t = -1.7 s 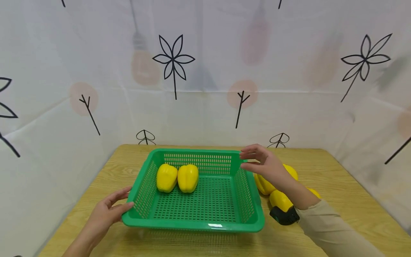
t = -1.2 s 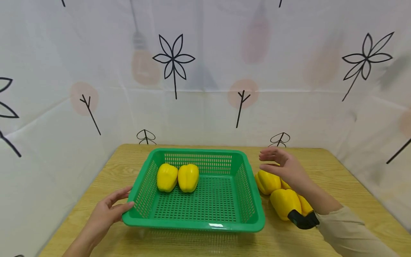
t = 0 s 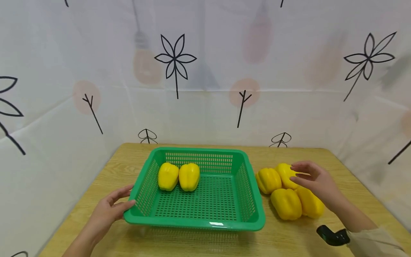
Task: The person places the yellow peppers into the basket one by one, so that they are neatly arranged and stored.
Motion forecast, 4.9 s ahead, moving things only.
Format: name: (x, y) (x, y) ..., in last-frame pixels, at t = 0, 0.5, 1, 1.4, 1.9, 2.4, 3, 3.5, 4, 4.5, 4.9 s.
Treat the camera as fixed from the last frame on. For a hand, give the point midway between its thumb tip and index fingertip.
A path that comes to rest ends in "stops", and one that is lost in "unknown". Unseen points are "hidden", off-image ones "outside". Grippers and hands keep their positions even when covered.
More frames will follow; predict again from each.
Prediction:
yellow bell pepper: (311, 203) (311, 203) (311, 203) (311, 203) (308, 203) (308, 202) (308, 201) (308, 197) (306, 189) (299, 182) (288, 177)
right hand: (298, 172) (305, 182) (308, 187) (310, 194) (310, 199) (310, 199) (312, 199) (314, 192) (316, 184) (310, 177) (299, 172)

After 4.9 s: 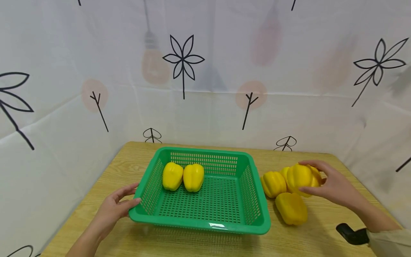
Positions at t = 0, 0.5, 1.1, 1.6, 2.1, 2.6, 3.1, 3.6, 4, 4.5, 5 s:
yellow bell pepper: (304, 179) (287, 173) (270, 166) (254, 159) (237, 156) (224, 157) (217, 165) (215, 174) stops
right hand: (306, 176) (289, 170) (271, 164) (256, 158) (238, 155) (224, 156) (217, 164) (215, 174) (216, 178) (217, 174) (221, 163)

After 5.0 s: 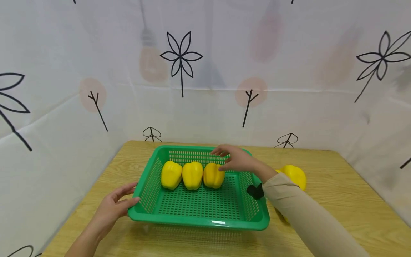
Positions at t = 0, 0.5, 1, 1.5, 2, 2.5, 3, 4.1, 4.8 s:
right hand: (220, 162) (229, 162) (245, 163) (261, 165) (272, 171) (285, 179) (295, 188) (298, 200) (300, 199)

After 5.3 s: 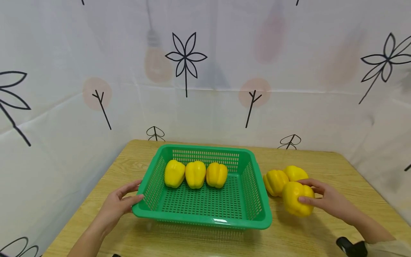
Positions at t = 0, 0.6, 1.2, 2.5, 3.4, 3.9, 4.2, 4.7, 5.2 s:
yellow bell pepper: (298, 199) (296, 192) (286, 182) (250, 169) (219, 166) (205, 168) (197, 174) (186, 189) (180, 198)
right hand: (305, 191) (303, 183) (293, 173) (256, 163) (223, 159) (207, 162) (199, 167) (187, 184) (181, 194)

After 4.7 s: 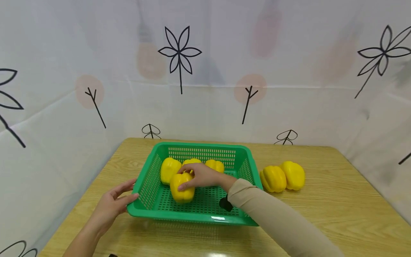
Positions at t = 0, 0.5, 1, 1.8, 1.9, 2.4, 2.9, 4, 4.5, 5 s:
yellow bell pepper: (182, 188) (176, 196) (175, 196) (163, 196) stops
right hand: (183, 183) (178, 192) (187, 191) (178, 186) (180, 183) (184, 178) (196, 172) (238, 161) (259, 160) (276, 159)

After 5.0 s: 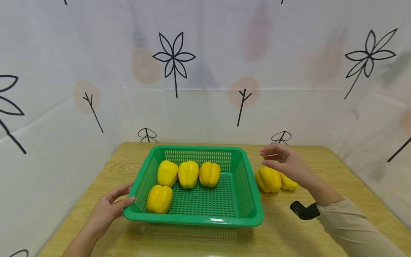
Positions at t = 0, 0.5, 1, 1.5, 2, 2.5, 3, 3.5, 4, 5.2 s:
yellow bell pepper: (289, 181) (289, 181) (289, 181) (289, 181) (289, 181) (285, 174) (286, 174) (287, 171) (287, 166) (268, 163)
right hand: (269, 159) (279, 159) (285, 159) (289, 163) (291, 168) (290, 169) (291, 169) (296, 165) (298, 160) (282, 156)

